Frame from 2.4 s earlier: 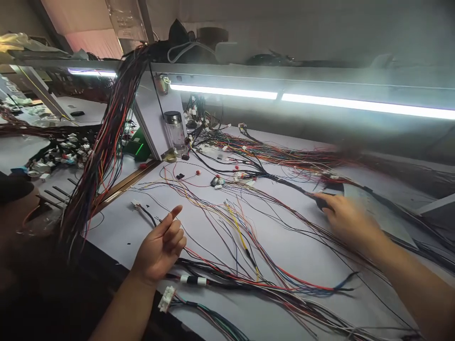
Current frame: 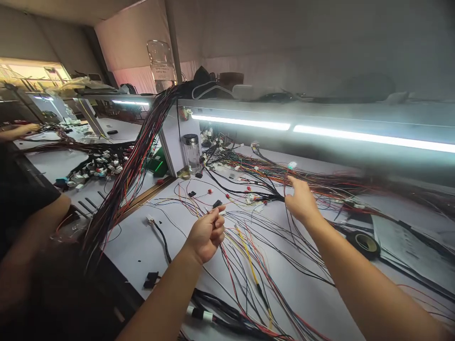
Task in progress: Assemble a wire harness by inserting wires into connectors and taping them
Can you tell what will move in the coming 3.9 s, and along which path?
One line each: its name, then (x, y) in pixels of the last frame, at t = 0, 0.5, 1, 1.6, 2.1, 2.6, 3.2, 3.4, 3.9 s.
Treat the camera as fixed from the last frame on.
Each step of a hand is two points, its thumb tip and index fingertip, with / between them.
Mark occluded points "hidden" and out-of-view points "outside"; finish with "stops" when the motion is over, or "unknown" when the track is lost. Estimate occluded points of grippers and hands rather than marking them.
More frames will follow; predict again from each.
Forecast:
bunch of thin red and black wires: (223, 248) (223, 251) (224, 250) (224, 249) (224, 250) (231, 251) (225, 234) (232, 258) (229, 255)
thin wires with white connector: (292, 168) (251, 198) (260, 204) stops
long thin black wire: hidden hidden (314, 252) (324, 256) (297, 226) (264, 246) (317, 292) (337, 308) outside
left hand: (219, 208)/(224, 207) (220, 211)/(225, 214) (220, 210)/(225, 213) (219, 209)/(225, 210) (221, 210)/(225, 211) (229, 219)/(239, 212) (229, 221)/(225, 223) (228, 215)/(229, 213) (224, 212)/(233, 211)
right hand: (287, 194)/(283, 180) (250, 207)/(248, 209) (339, 264)/(330, 262) (346, 268)/(332, 259) (316, 231)/(307, 231) (284, 258)/(267, 258) (241, 278)/(228, 277) (254, 285)/(239, 276) outside

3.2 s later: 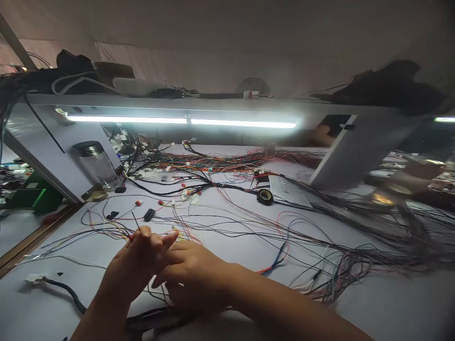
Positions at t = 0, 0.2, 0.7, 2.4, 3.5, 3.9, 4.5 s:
bunch of thin red and black wires: (146, 248) (160, 267) (159, 267) (157, 273) (159, 268) stops
long thin black wire: (230, 250) (244, 254) (275, 261) hidden (298, 259) stops
left hand: (148, 232)/(144, 236) (147, 226)/(147, 224) (146, 224)/(153, 220) (144, 227)/(153, 224) (149, 223)/(155, 222) stops
right hand: (172, 281)/(157, 290) (187, 279)/(170, 280) (285, 278)/(270, 274) unknown

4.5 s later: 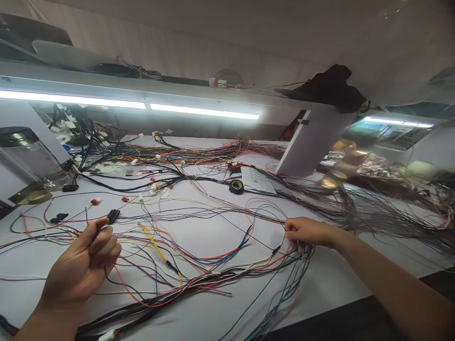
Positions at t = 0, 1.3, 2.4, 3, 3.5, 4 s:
bunch of thin red and black wires: (116, 269) (116, 270) (119, 269) outside (163, 336) hidden
long thin black wire: (263, 242) (242, 257) (299, 290) (299, 290) (298, 277) (297, 266)
left hand: (101, 224)/(108, 222) (103, 225)/(110, 223) (106, 223)/(111, 223) outside (158, 331)/(166, 339) unknown
right hand: (286, 234)/(289, 237) (254, 278)/(251, 283) (313, 245)/(320, 257) (237, 323)/(241, 327) (274, 294)/(266, 271) (317, 264)/(310, 262)

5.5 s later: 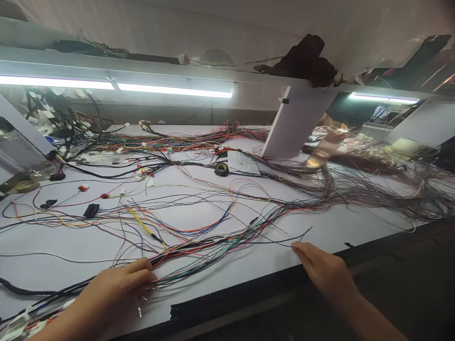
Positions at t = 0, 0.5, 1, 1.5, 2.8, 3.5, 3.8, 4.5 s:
bunch of thin red and black wires: (142, 292) (144, 290) (96, 229) (106, 229) (53, 244) (57, 270) (66, 269) (57, 258)
thin wires with white connector: (149, 182) (149, 182) (149, 182) (144, 184) (135, 189) (135, 189) (135, 189) (135, 176)
long thin black wire: (281, 243) (262, 243) (211, 204) hidden hidden hidden hidden hidden
left hand: (141, 283)/(150, 289) (148, 288)/(155, 289) (92, 213)/(112, 206) (110, 216)/(113, 206) (43, 212)/(79, 195) (39, 236)/(58, 234) (42, 239)/(50, 238) (32, 239)/(46, 241)
right hand: (299, 252)/(292, 245) (282, 248)/(274, 243) (218, 201)/(219, 204) (154, 197)/(151, 197) unknown

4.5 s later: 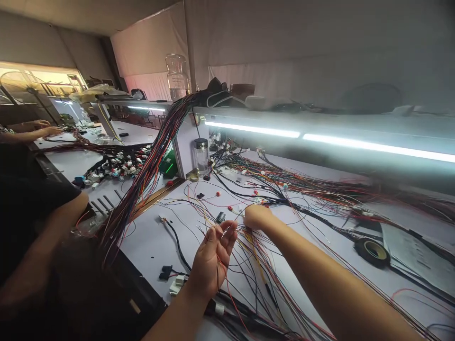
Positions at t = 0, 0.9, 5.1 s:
bunch of thin red and black wires: (223, 256) (219, 268) (253, 263)
thin wires with white connector: (281, 209) (314, 194) (272, 213)
left hand: (214, 228)/(220, 236) (215, 232)/(224, 234) (262, 266)/(256, 259)

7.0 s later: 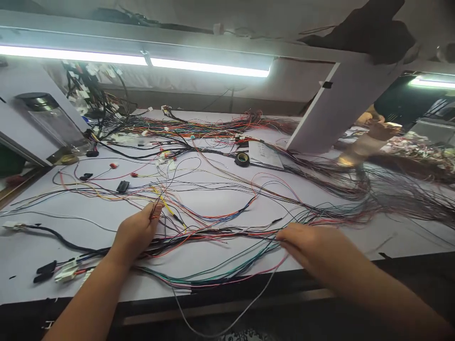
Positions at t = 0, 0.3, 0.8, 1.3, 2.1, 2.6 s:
bunch of thin red and black wires: (154, 211) (155, 210) (153, 210) (152, 209) (157, 210) (137, 213)
long gray wire: (274, 273) (247, 256) (238, 308) (332, 275) (263, 258) (207, 261)
left hand: (159, 209)/(158, 210) (160, 209)/(159, 209) (160, 208)/(158, 210) (160, 207)/(158, 209) (161, 209)/(160, 211) (141, 208)/(154, 206)
right hand: (286, 242)/(282, 244) (248, 236)/(249, 236) (230, 285)/(233, 288) outside/(267, 330) (265, 252)/(244, 243) (214, 257)/(188, 244)

